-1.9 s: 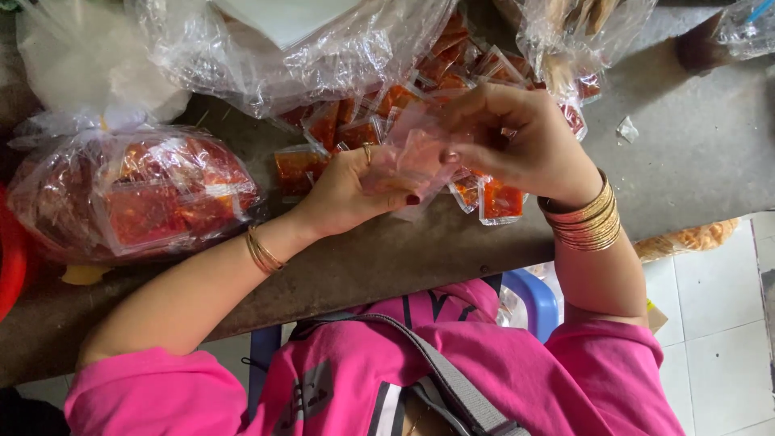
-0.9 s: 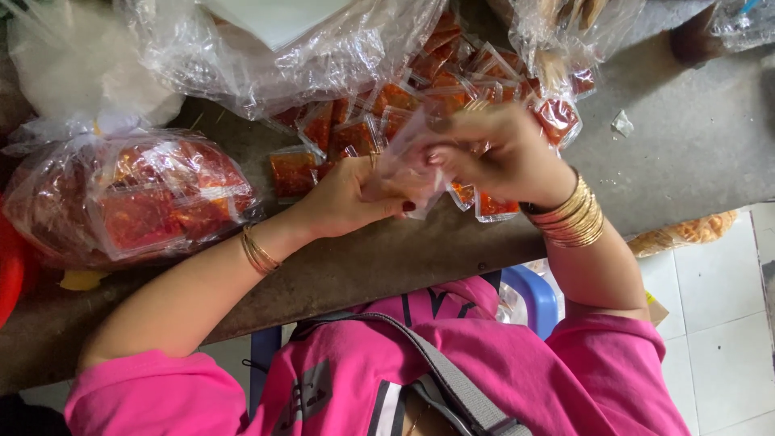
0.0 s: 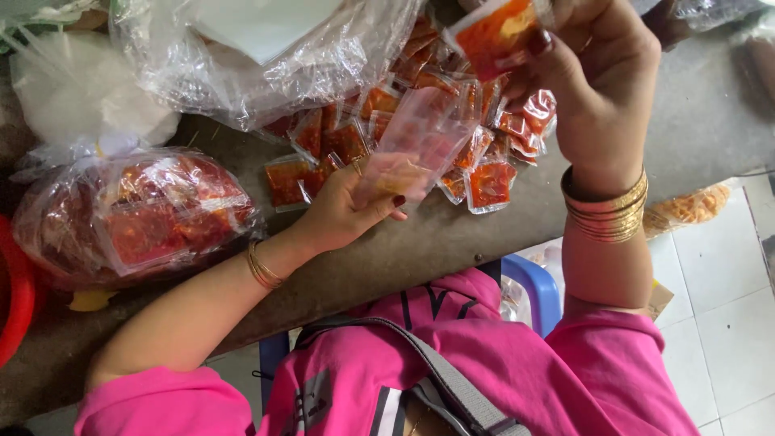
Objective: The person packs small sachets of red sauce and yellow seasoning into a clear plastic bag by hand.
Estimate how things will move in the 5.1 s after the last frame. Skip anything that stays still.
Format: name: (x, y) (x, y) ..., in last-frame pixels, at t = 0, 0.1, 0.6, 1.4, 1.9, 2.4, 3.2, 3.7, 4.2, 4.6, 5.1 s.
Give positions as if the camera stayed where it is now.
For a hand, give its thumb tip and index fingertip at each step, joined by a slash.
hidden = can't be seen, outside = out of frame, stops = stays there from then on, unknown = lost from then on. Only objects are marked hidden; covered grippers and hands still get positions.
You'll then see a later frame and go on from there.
small clear plastic bag: (418, 145) (415, 150) (412, 170) (419, 187) (636, 235) (589, 274) hidden hidden hidden hidden hidden
red sauce sachet: (496, 36) (480, 60) (434, 144) (418, 205) (625, 239) (586, 277) hidden hidden hidden hidden hidden
pale orange seasoning sachet: hidden hidden hidden hidden hidden hidden hidden (484, 71) (503, 102) (446, 117) (422, 149)
left hand: (401, 201)/(412, 162) (401, 204)/(412, 161) (399, 216)/(415, 197) (406, 239)/(419, 195) (423, 234)/(435, 204) (411, 236)/(417, 204) (416, 229)/(418, 233) (282, 75)/(284, 68) unknown
right hand: (532, 32)/(547, 32) (514, 56)/(525, 56) (470, 125)/(464, 130) (451, 185)/(449, 185) (704, 251)/(686, 253) (607, 279)/(604, 282) (548, 77)/(540, 61) (541, 67)/(528, 67) (547, 92)/(559, 92) (484, 108)/(486, 105) (451, 138)/(453, 132)

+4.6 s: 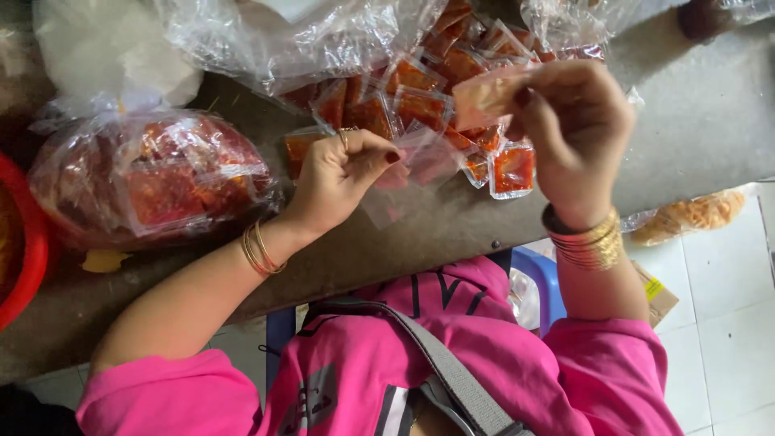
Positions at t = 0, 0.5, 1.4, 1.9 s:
pale orange seasoning sachet: (488, 98) (458, 131) (405, 194) (416, 181)
small clear plastic bag: (409, 176) (400, 170) (406, 168) (427, 135)
left hand: (395, 158)/(399, 160) (391, 153)/(396, 151) (408, 182)/(420, 144) (419, 182)/(431, 172)
right hand: (528, 91)/(532, 87) (490, 121)/(492, 114) (439, 162)/(437, 148) (509, 198)/(507, 158)

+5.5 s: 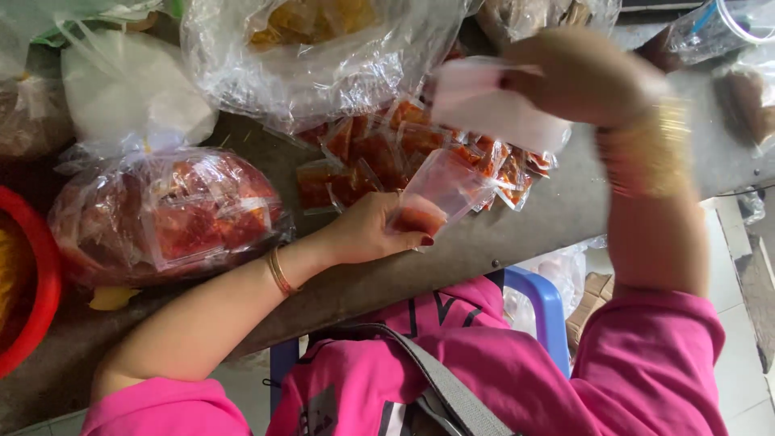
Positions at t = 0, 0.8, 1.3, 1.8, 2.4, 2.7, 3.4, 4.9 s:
stack of flat plastic bags: (496, 107) (473, 101) stops
small clear plastic bag: (441, 194) (433, 195) (434, 188) (434, 192) (428, 204) (497, 205) hidden hidden
red sauce sachet: (419, 217) (416, 218) (419, 211) (418, 213) (416, 221) (481, 219) hidden hidden
yellow seasoning sachet: hidden hidden (478, 123) (475, 167) (429, 214) (489, 215) hidden hidden
left hand: (429, 242)/(444, 228) (435, 240)/(440, 227) (425, 231)/(441, 216) (427, 234)/(439, 213) (427, 247)/(431, 222) (432, 254)/(445, 205) (423, 240)/(422, 217) (445, 228)/(454, 196)

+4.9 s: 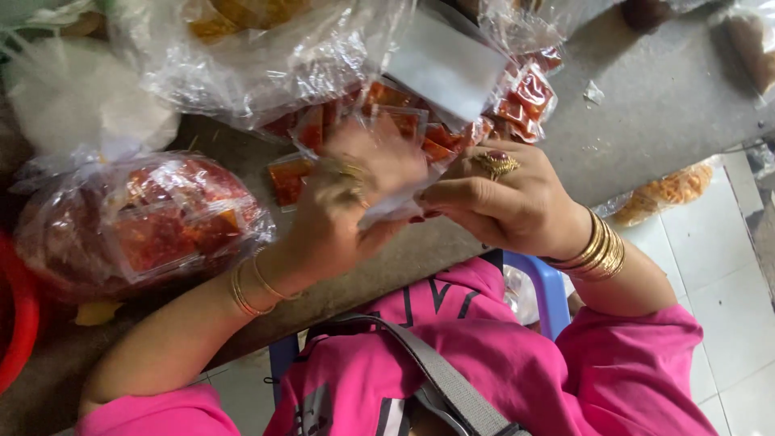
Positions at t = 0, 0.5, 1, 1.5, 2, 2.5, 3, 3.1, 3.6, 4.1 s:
small clear plastic bag: (400, 203) (408, 215) (387, 180) (384, 220) (393, 231) (397, 223) (390, 224) (395, 228) (394, 232) (394, 243)
small clear plastic bag: hidden (375, 166) (341, 145) (335, 165) (348, 189) (351, 199) (349, 195) (350, 198) (351, 199) (351, 186)
yellow seasoning sachet: hidden hidden (365, 16) (422, 199) (442, 204) (457, 165) (459, 171) (448, 172) (437, 170) (430, 183)
left hand: (413, 209)/(420, 175) (400, 191)/(404, 181) (375, 164)/(373, 165) (388, 202)/(378, 156) (403, 200)/(398, 193) (399, 210)/(393, 202) (394, 204)/(393, 197) (394, 206)/(397, 196) (393, 207)/(395, 198) (392, 210)/(401, 200)

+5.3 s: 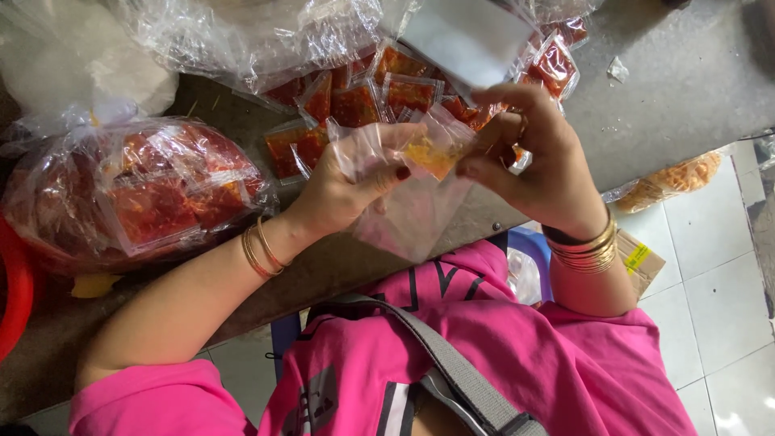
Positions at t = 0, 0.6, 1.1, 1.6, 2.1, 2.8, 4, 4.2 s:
small clear plastic bag: (414, 203) (427, 205) (430, 224) (432, 196) (461, 201) (444, 147) (447, 154) (453, 155)
small clear plastic bag: (361, 151) (364, 160) (366, 175) (360, 173) (388, 204) (380, 177) stops
yellow seasoning sachet: (434, 151) (428, 173) (431, 196) (423, 209) (418, 214) (414, 183) (423, 189) (426, 189)
red sauce sachet: hidden hidden hidden hidden hidden (542, 34) (459, 158) (453, 165)
left hand: (406, 172)/(417, 130) (410, 172)/(425, 161) (412, 173)/(415, 173) (410, 176)/(420, 167) (424, 224)/(424, 223) (415, 193)/(427, 175) (417, 205)/(434, 178) (415, 204)/(425, 185)
right hand: (463, 162)/(478, 105) (449, 164)/(445, 161) (448, 188)/(437, 181) (437, 198)/(437, 202) (516, 71)/(501, 65) (593, 39)/(591, 29) (487, 146)/(493, 139) (487, 148)/(483, 146)

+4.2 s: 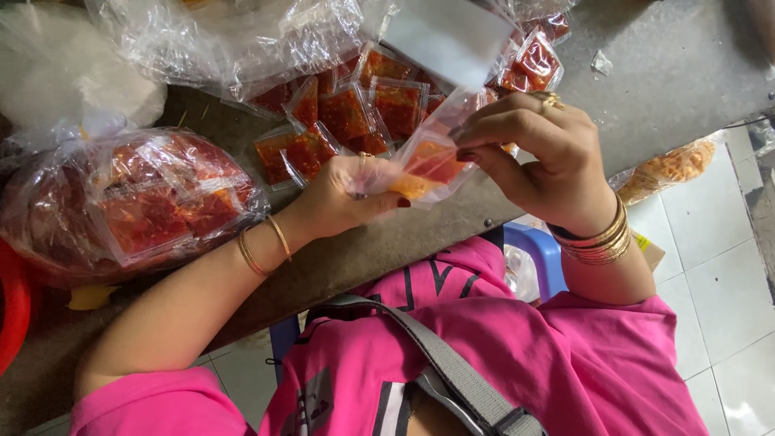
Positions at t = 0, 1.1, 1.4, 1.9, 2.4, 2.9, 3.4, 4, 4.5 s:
small clear plastic bag: (436, 151) (437, 129) (440, 133) (433, 135) (434, 123) (435, 136) (425, 138) (424, 148) (600, 141)
small clear plastic bag: (367, 178) (371, 166) (370, 165) (373, 164) (368, 159) (354, 162) (350, 155) (353, 155) (375, 186)
yellow seasoning sachet: (412, 187) (408, 171) (411, 173) (406, 172) (403, 163) (402, 169) (400, 163) (407, 165) (558, 155)
red sauce sachet: (434, 161) (416, 153) (420, 157) (416, 155) (415, 146) (413, 156) (410, 153) (411, 155) (577, 157)
pale orange seasoning sachet: hidden hidden (530, 49) (467, 116) (470, 96) (449, 130) (435, 138) (417, 147) (593, 141)
left hand: (403, 203)/(413, 183) (413, 186)/(426, 153) (415, 185)/(432, 161) (411, 185)/(429, 154) (402, 174)/(411, 145) (400, 180)/(420, 156) (392, 171)/(402, 143) (399, 182)/(404, 140) (378, 152)/(396, 138)

